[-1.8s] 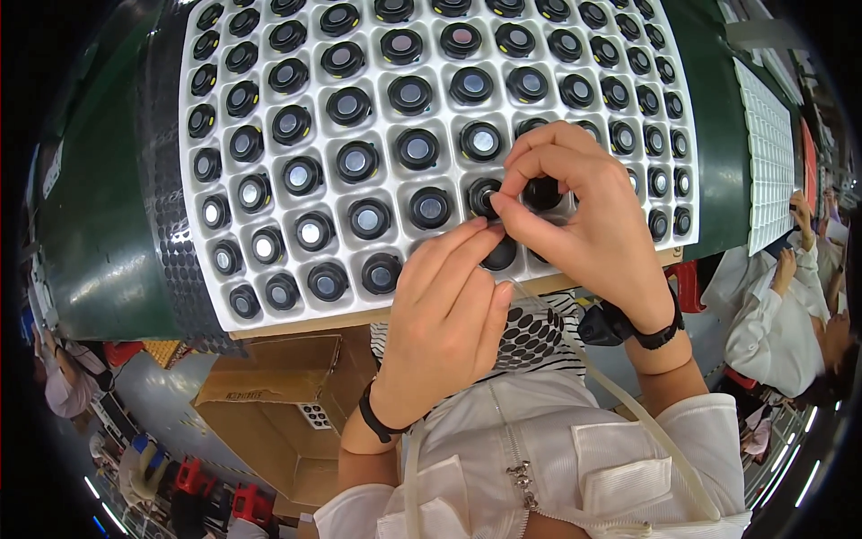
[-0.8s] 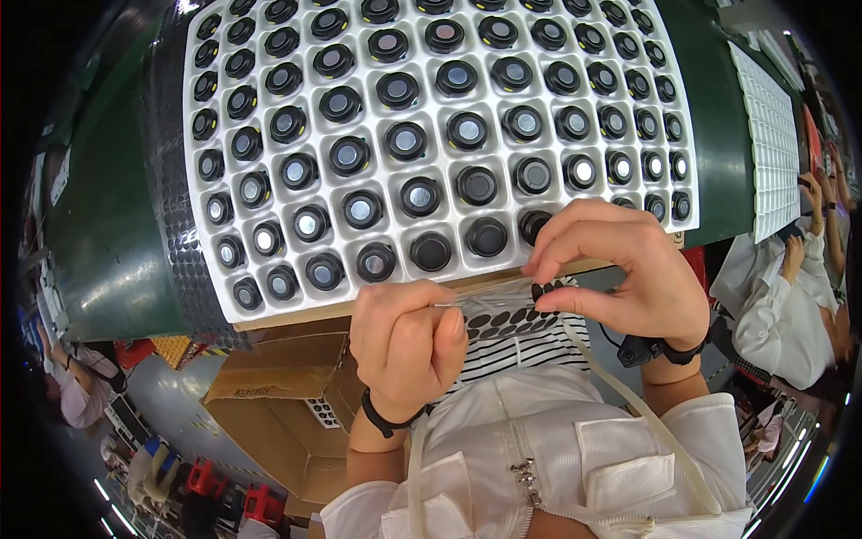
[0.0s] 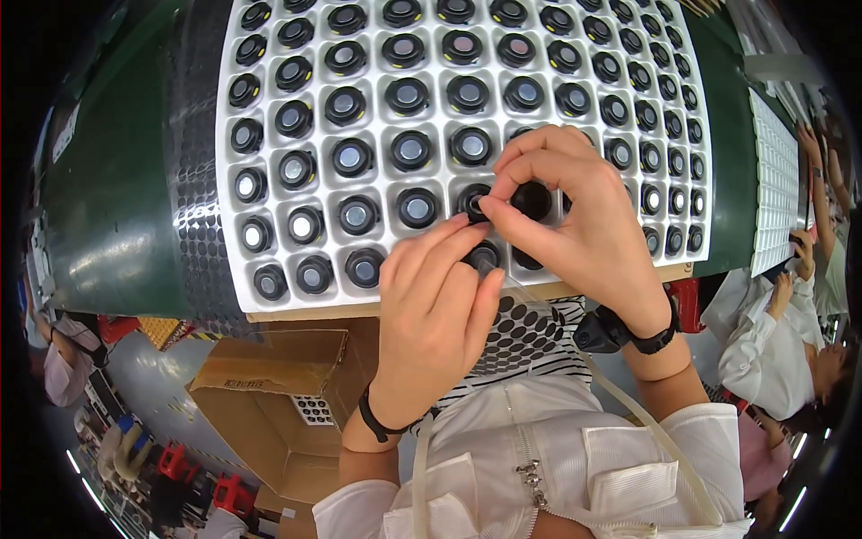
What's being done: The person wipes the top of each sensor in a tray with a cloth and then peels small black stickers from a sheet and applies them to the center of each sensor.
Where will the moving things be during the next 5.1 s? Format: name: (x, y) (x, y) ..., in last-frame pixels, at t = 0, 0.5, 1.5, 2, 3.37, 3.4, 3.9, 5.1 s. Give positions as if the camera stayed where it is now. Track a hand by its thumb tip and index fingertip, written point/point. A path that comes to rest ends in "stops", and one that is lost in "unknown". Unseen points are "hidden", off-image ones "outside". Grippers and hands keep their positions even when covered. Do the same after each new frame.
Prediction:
clear sheet of black dot stickers: (519, 334) (507, 337) (447, 337) (431, 348) (458, 353) (450, 352) (405, 358) (418, 349)
round black sticker: hidden hidden hidden (486, 316) (425, 260) (423, 260) (423, 260) hidden
round black sticker: hidden hidden hidden hidden hidden hidden (473, 322) (368, 263)
left hand: (492, 274)/(473, 276) (470, 279)/(453, 290) (366, 298)/(377, 311) (366, 347)/(370, 354) (425, 327)/(406, 335) (415, 329)/(398, 337) (325, 378)/(339, 363) (394, 322)/(378, 337)
right hand: (495, 208)/(508, 197) (506, 219)/(513, 198) (535, 328)/(546, 312) (498, 328)/(495, 304) (447, 264)/(452, 248) (449, 266)/(455, 249) (479, 339)/(478, 311) (384, 265)/(392, 251)

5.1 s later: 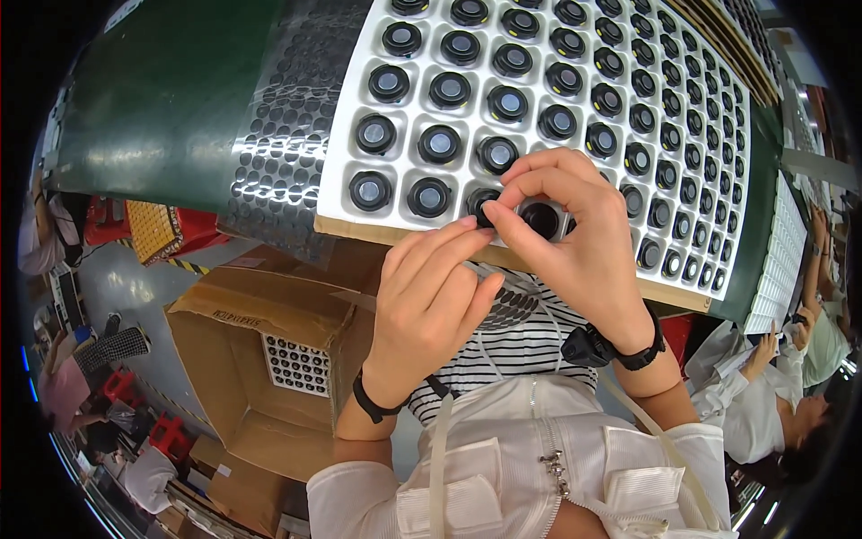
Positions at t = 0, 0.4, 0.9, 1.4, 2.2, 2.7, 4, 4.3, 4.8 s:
clear sheet of black dot stickers: (509, 305) (491, 302) (531, 311) (510, 300) (550, 315) (560, 309) (602, 292) (608, 286) (628, 312)
round black sticker: hidden hidden (545, 289) (556, 281) (552, 168) (555, 167) hidden hidden hidden
round black sticker: hidden hidden hidden hidden hidden (570, 268) (600, 140) stops
round black sticker: hidden hidden hidden hidden hidden hidden hidden (618, 226) (656, 162)
left hand: (494, 272)/(465, 286) (468, 283)/(438, 292) (500, 275)/(483, 276) (464, 238)/(448, 244) (554, 244)/(537, 236) (559, 267)/(539, 261) (602, 204)/(584, 191) (600, 219)/(590, 209) (643, 235)/(629, 213)
right hand: (500, 214)/(512, 203) (504, 300)/(512, 248) (546, 303)/(553, 282) (558, 279)/(567, 252) (566, 177)/(572, 164) (572, 289)/(580, 263) (615, 153)/(626, 137) (617, 239)/(619, 217) (658, 175)/(665, 169)

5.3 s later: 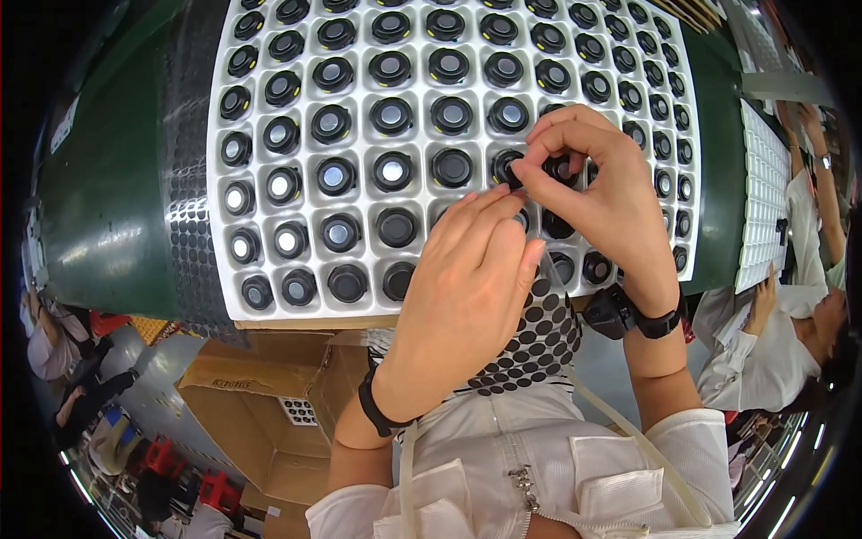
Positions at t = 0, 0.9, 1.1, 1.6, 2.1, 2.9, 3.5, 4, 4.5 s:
clear sheet of black dot stickers: (539, 334) (539, 325) (534, 326) (568, 333) (565, 334) (563, 314) (575, 309) (596, 322) (591, 311)
round black sticker: hidden (566, 296) (576, 301) (562, 169) (561, 169) (569, 171) (569, 171) hidden hidden
round black sticker: hidden hidden hidden hidden hidden (594, 301) (618, 218) (601, 176) (602, 175)
left hand: (534, 243)/(523, 219) (516, 268)/(498, 278) (504, 242)/(486, 255) (570, 237)/(540, 244) (561, 241)/(541, 232) (538, 265)/(511, 275) (546, 231)/(527, 238) (597, 236)/(569, 243) (571, 243)/(550, 253)
right hand: (523, 171)/(534, 166) (564, 304)/(572, 283) (572, 312)/(583, 294) (570, 175)/(577, 169) (576, 171)/(585, 158) (590, 318)/(599, 288) (616, 236)/(627, 224) (607, 183)/(614, 176) (619, 228)/(627, 209)

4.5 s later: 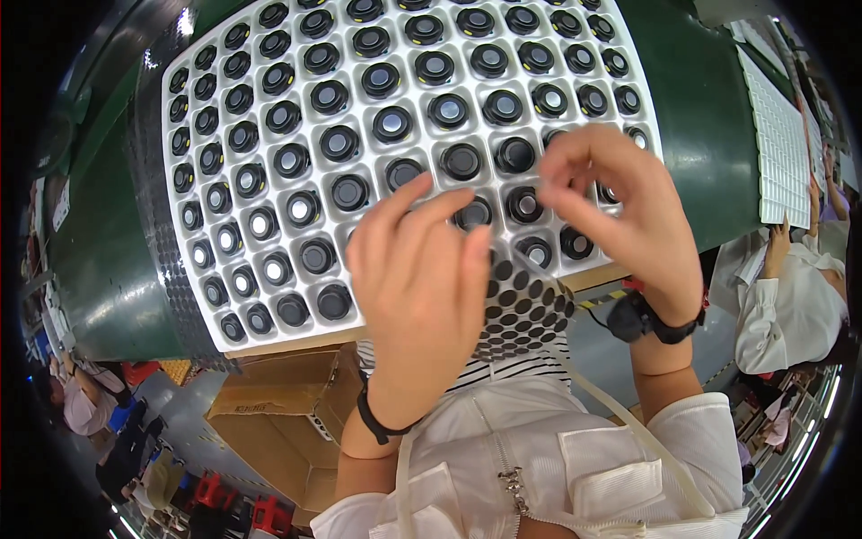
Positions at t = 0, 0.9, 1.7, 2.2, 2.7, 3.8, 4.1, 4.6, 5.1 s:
clear sheet of black dot stickers: (523, 307) (479, 315) (529, 339) (524, 340) (501, 329) (527, 361) (526, 362) (503, 380) (517, 364)
round black sticker: hidden (548, 312) (528, 203) (527, 202) (527, 202) (527, 202) (527, 202) hidden hidden
round black sticker: hidden hidden hidden hidden (558, 311) (536, 250) (534, 249) (483, 269) (483, 269)
left hand: (486, 238)/(465, 252) (416, 270)/(406, 282) (525, 278)/(500, 283) (509, 277)/(489, 283) (445, 304)/(432, 315) (527, 320)/(504, 320) (525, 313)/(501, 318) (478, 337)/(460, 337) (495, 336)/(484, 336)
right hand: (549, 208)/(554, 184) (549, 316)/(568, 294) (543, 204)/(554, 197) (553, 213)/(565, 189) (553, 333)/(564, 301) (550, 261)/(562, 251) (549, 257)/(561, 236) (507, 380)/(510, 331) (525, 349)/(529, 324)

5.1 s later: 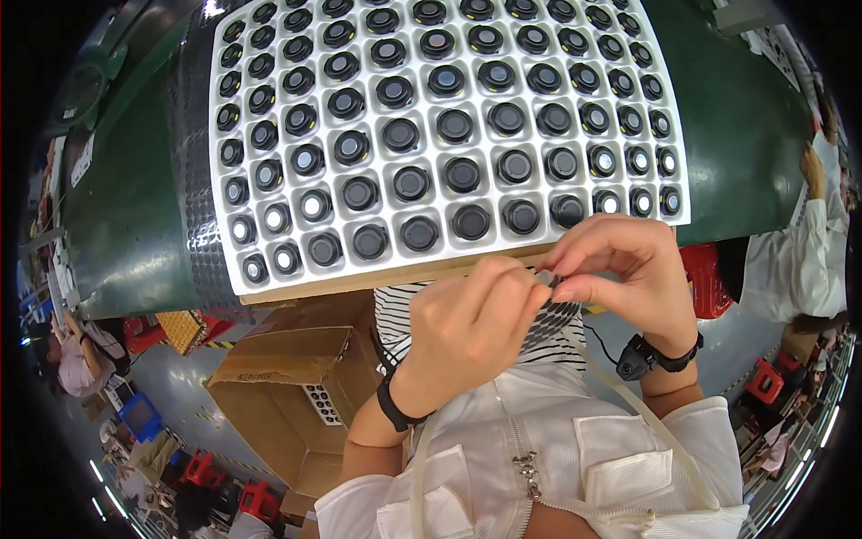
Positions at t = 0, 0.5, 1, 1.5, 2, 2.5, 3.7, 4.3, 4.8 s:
clear sheet of black dot stickers: (550, 313) (592, 319) (599, 319) (602, 299) (601, 287) (603, 292) (612, 299) (634, 287) (633, 283)
round black sticker: (554, 282) (617, 275) (608, 207) (608, 206) (608, 206) (608, 206) hidden hidden hidden
round black sticker: hidden hidden hidden hidden (611, 265) (616, 173) (603, 161) hidden hidden
round black sticker: hidden hidden hidden hidden hidden hidden (633, 236) (640, 159) (641, 160)
left hand: (529, 282)/(519, 281) (570, 261)/(562, 263) (600, 280)/(587, 277) (587, 267)/(575, 259) (589, 265)/(584, 259) (599, 225)/(583, 229) (610, 238)/(597, 233) (634, 223)/(614, 228) (632, 218)/(610, 225)
right hand: (558, 297)/(563, 272) (612, 284)/(626, 261) (615, 218)/(625, 211) (627, 227)/(640, 212) (616, 273)/(625, 260) (625, 183)/(634, 177) (631, 255)/(641, 237) (647, 165)/(652, 164) (652, 170)/(661, 157)

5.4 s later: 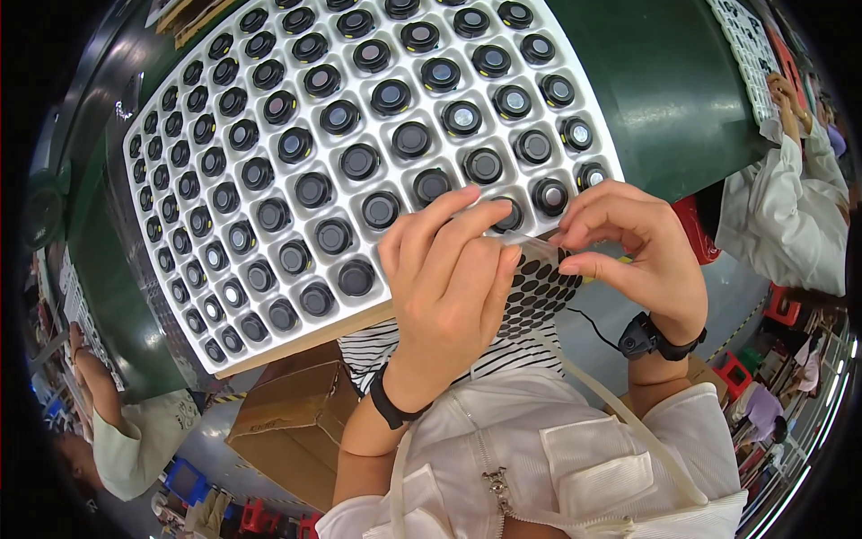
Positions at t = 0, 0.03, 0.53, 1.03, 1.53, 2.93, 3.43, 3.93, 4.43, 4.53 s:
clear sheet of black dot stickers: (539, 288) (538, 288) (540, 300) (545, 317) (531, 298) (579, 293) (577, 297) (514, 303) (537, 289) (571, 292)
round black sticker: (563, 255) (562, 254) (580, 235) (551, 195) (549, 195) hidden hidden hidden hidden hidden
round black sticker: hidden hidden hidden hidden hidden hidden hidden (559, 273) (602, 197) (596, 148)
left hand: (505, 244)/(490, 257) (504, 245)/(490, 260) (515, 249)/(499, 252) (541, 265)/(524, 270) (494, 264)/(480, 268) (577, 252)/(561, 256) (568, 250)/(549, 255) (466, 274)/(456, 278) (510, 218)/(490, 216) (549, 217)/(532, 215)
right hand: (565, 272)/(569, 245) (563, 273)/(569, 246) (580, 256)/(591, 238) (566, 202)/(576, 197) (583, 277)/(584, 245) (603, 184)/(611, 181) (618, 177)/(627, 160) (564, 297)/(570, 264) (600, 218)/(606, 197) (603, 162)/(609, 152)

